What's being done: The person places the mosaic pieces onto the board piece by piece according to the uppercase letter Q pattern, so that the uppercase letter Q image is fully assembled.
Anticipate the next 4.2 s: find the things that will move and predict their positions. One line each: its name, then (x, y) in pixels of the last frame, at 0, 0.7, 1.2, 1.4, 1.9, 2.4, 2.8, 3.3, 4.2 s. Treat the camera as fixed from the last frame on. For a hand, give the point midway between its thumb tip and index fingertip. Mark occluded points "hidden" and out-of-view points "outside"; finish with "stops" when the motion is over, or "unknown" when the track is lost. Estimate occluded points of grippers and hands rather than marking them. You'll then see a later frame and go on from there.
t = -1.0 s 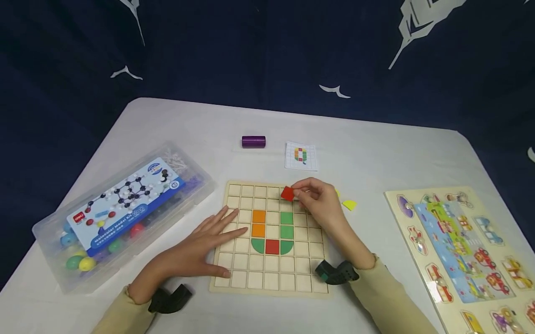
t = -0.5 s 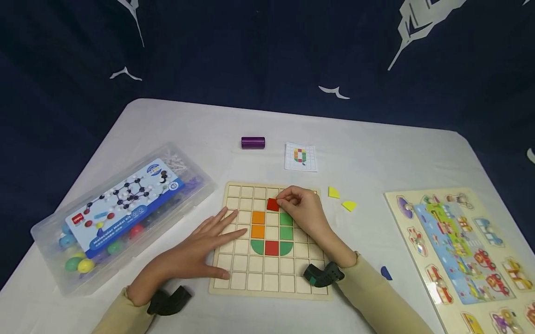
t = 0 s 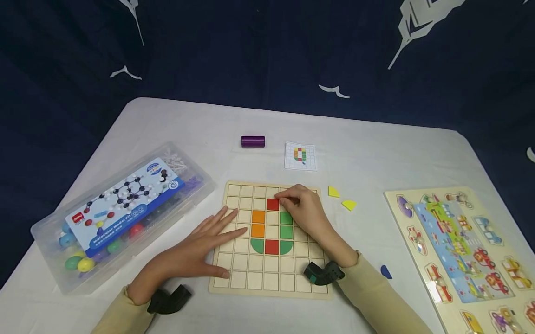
yellow corner mosaic tile: (334, 191) (332, 189) (332, 192) (315, 192) (287, 199) (286, 205) stops
yellow corner mosaic tile: (349, 205) (349, 205) (349, 205) (349, 205) (349, 205) (349, 205) (349, 204) (349, 203) (318, 192)
right hand: (286, 198) (338, 187) (337, 189) (323, 187) (295, 195) (292, 202) (313, 193) (359, 204) (328, 189)

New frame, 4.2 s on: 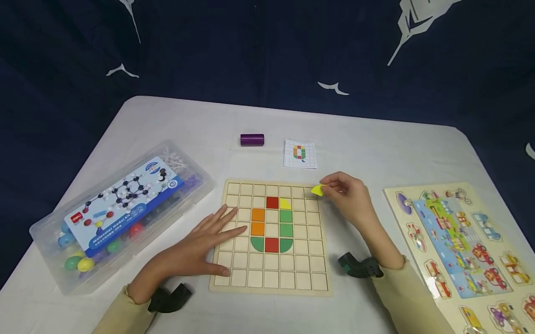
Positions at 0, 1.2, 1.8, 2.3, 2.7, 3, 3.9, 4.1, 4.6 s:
yellow corner mosaic tile: (318, 190) (259, 203) stops
dark blue semicircular mosaic tile: (386, 269) (386, 269) (386, 269) (386, 265) (375, 255) (334, 240) (286, 258) stops
right hand: (328, 187) (268, 199) (378, 232) (389, 267) (380, 257) (341, 244) (293, 264) stops

